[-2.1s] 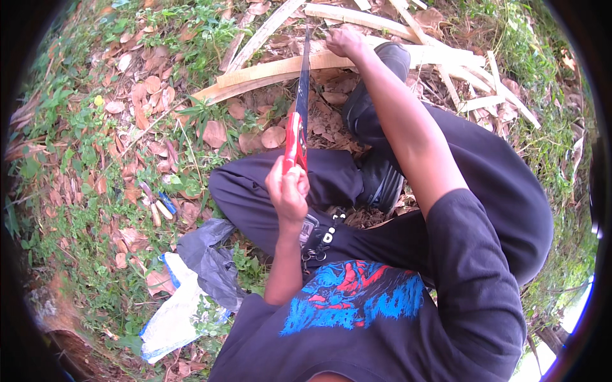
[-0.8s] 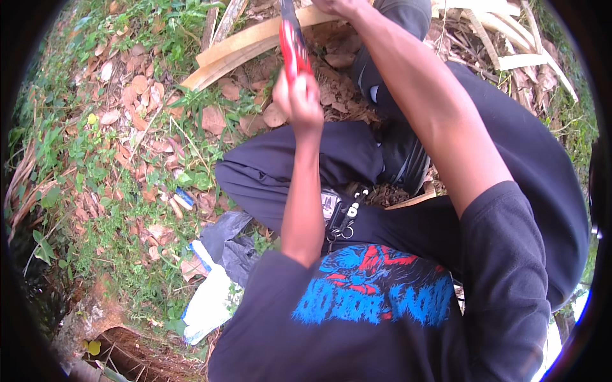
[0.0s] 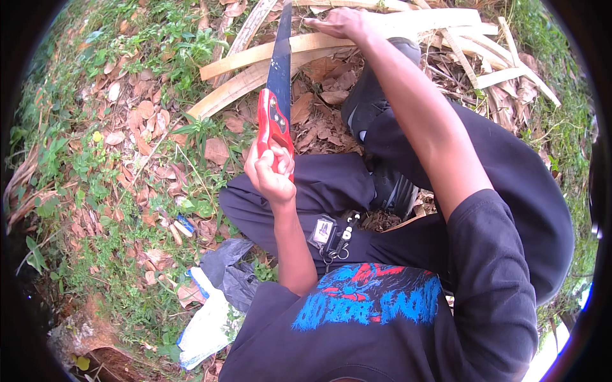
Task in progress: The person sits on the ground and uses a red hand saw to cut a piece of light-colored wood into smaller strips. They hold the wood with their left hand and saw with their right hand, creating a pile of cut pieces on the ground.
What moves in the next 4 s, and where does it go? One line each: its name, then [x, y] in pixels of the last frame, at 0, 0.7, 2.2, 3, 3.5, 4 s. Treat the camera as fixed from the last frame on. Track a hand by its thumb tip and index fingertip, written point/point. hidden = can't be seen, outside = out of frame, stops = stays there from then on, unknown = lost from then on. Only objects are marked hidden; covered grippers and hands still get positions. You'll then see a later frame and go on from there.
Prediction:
red-handled hand saw: [277, 91] [260, 114] [282, 88] [298, 127] [284, 80] [282, 92]
long pale wood strip: [335, 38] [320, 56] [316, 67] stops
left hand: [266, 152]/[276, 150] [262, 184]/[271, 177] [302, 145]/[308, 151] [305, 170]/[314, 158] [299, 144]/[307, 142] [298, 147]/[300, 135]
right hand: [305, 21]/[321, 19] [302, 50]/[326, 48] [309, 55]/[320, 55] [308, 48]/[314, 54] [303, 61]/[310, 67] [301, 55]/[307, 61]

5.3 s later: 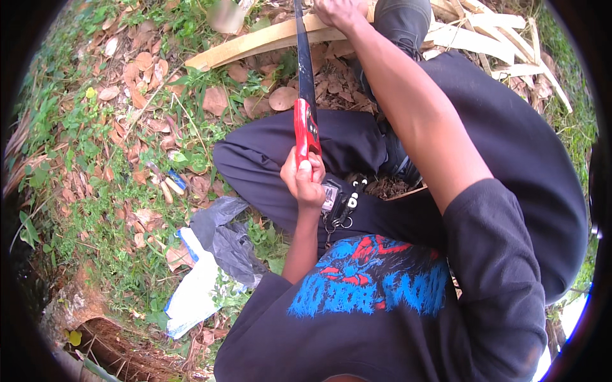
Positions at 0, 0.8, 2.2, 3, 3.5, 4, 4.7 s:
red-handled hand saw: [306, 94] [298, 91] [296, 48] [176, 89] [277, 51] [287, 45] [296, 44]
left hand: [306, 161]/[314, 160] [290, 165]/[304, 166] [251, 64]/[265, 75] [146, 176]/[177, 150] [251, 110]/[272, 112] [273, 95]/[286, 99] [289, 108]/[298, 112]
right hand: [316, 8]/[324, 14] [320, 5]/[329, 11] [302, 6]/[319, 8] [324, 23]/[326, 10] [319, 7]/[324, 3] [322, 9]/outside [325, 8]/outside

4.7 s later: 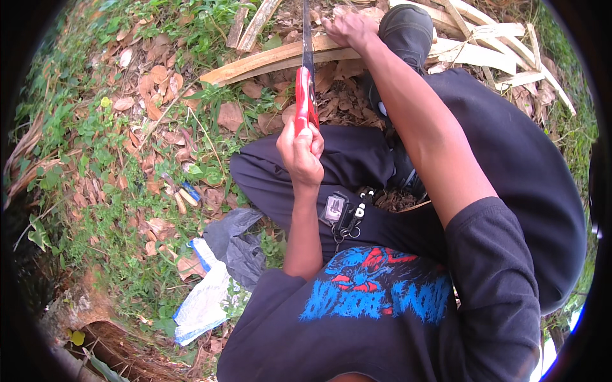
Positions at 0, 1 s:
red-handled hand saw: [306, 67] [287, 83]
left hand: [301, 128]/[310, 132] [251, 136]/[267, 139]

